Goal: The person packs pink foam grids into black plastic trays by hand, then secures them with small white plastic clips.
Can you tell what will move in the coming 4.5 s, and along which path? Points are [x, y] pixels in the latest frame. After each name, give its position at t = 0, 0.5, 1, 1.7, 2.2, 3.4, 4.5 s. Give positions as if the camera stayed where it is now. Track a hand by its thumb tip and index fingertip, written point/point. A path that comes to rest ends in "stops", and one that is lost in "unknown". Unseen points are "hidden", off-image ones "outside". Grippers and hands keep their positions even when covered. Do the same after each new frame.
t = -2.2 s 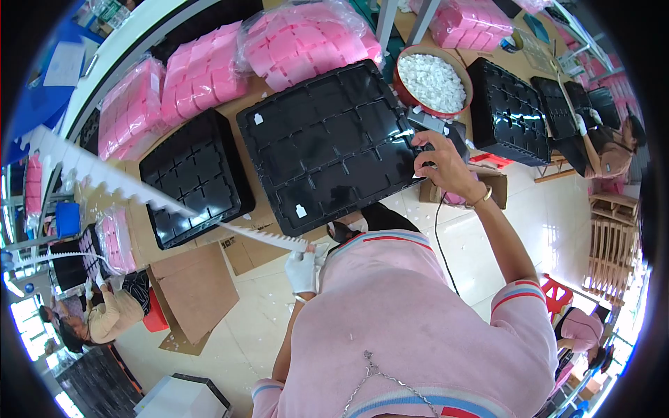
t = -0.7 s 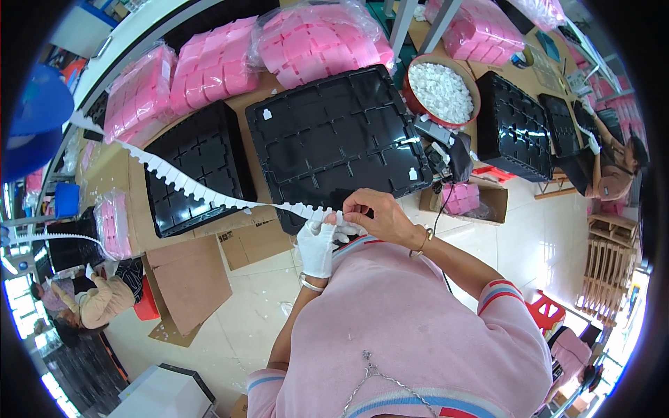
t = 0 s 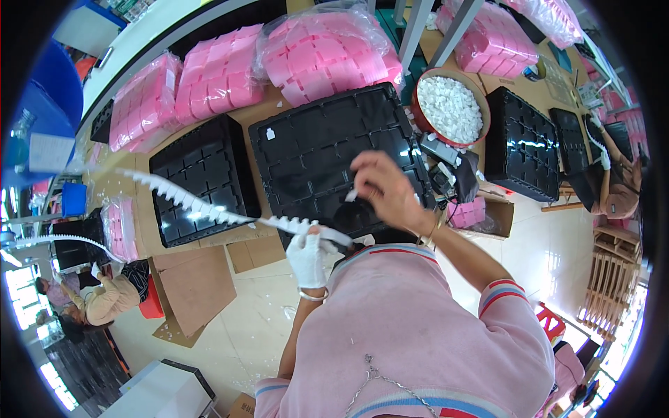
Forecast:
long white strip of tabs: [204, 208] [146, 229] [164, 224] [177, 186] stops
small white tab: [351, 195] [379, 99] [376, 102] [374, 101] [385, 152] hidden hidden
left hand: [314, 226]/[320, 227] [267, 269]/[272, 270] [266, 253]/[269, 254] [257, 254]/[255, 254] [286, 240]/[270, 235] [290, 231]/[274, 222] [296, 231]/[298, 231]
right hand: [363, 189]/[364, 186] [383, 93]/[383, 92] [380, 97]/[377, 91] [377, 99]/[378, 93] [393, 148]/[393, 144] [423, 199]/[418, 193] [412, 149]/[416, 127]

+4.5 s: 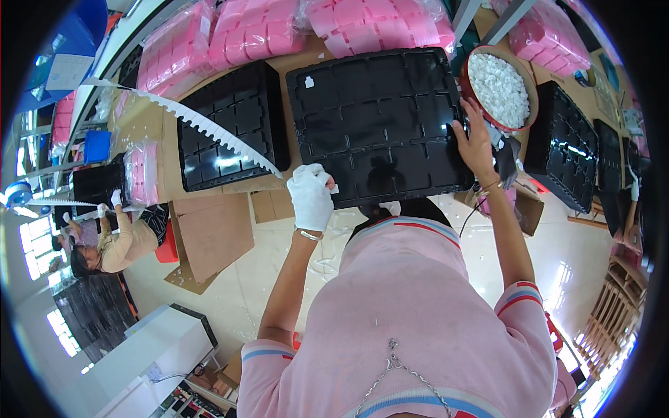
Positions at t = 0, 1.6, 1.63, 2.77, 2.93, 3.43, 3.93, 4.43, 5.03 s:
pink foam grid sheet: hidden hidden hidden [373, 40] [369, 32] [372, 95] [378, 119] [380, 121] [381, 124]
small white tab: [309, 82] [397, 123] [412, 120] hidden hidden hidden hidden hidden hidden
left hand: [326, 186]/[328, 186] [387, 125]/[385, 128] [395, 123]/[393, 122] [318, 56]/[317, 54] [309, 46]/[310, 46] [313, 129]/[297, 105] [323, 163]/[302, 134] [323, 168]/[309, 141] [325, 173]/[312, 145]
right hand: [457, 121]/[463, 99] [417, 137]/[420, 110] [416, 130]/[419, 107] [430, 37]/[436, 40] [427, 32]/[431, 33] [451, 122]/[452, 119] [460, 155]/[460, 153] [466, 159]/[465, 155] [466, 159]/[465, 154]

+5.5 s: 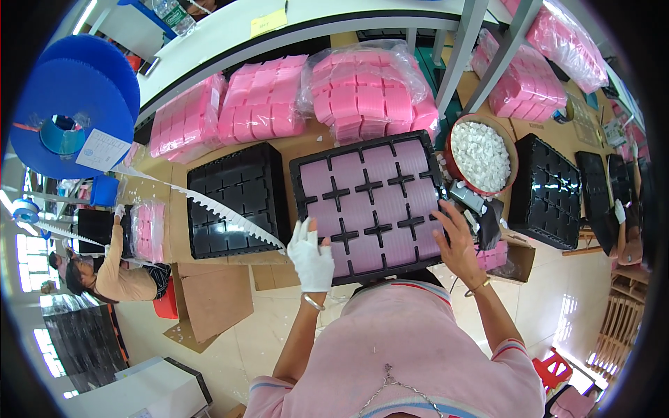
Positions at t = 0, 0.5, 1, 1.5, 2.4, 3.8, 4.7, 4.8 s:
left hand: [325, 239]/[314, 218] [339, 192]/[321, 171] [334, 187]/[310, 168] [335, 201]/[315, 179] [340, 281]/[337, 259] [370, 206]/[352, 158] [365, 283]/[366, 248] [359, 283]/[362, 251]
right hand: [437, 231]/[438, 212] [392, 177]/[402, 150] [390, 171]/[404, 146] [408, 198]/[415, 170] [422, 261]/[427, 235] [375, 202]/[378, 172] [407, 262]/[426, 232] [411, 261]/[430, 233]

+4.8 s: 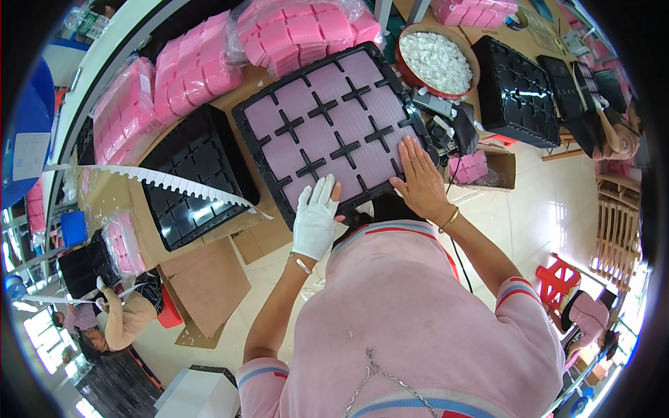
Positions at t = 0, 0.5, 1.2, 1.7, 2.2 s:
left hand: [343, 218]/[335, 181] [309, 228]/[301, 202] [303, 195]/[260, 184] [302, 203]/[264, 179] [323, 214]/[307, 182]
right hand: [392, 178]/[404, 143] [402, 174]/[411, 142] [418, 151]/[429, 122] [426, 153]/[429, 122] [440, 151]/[443, 108]

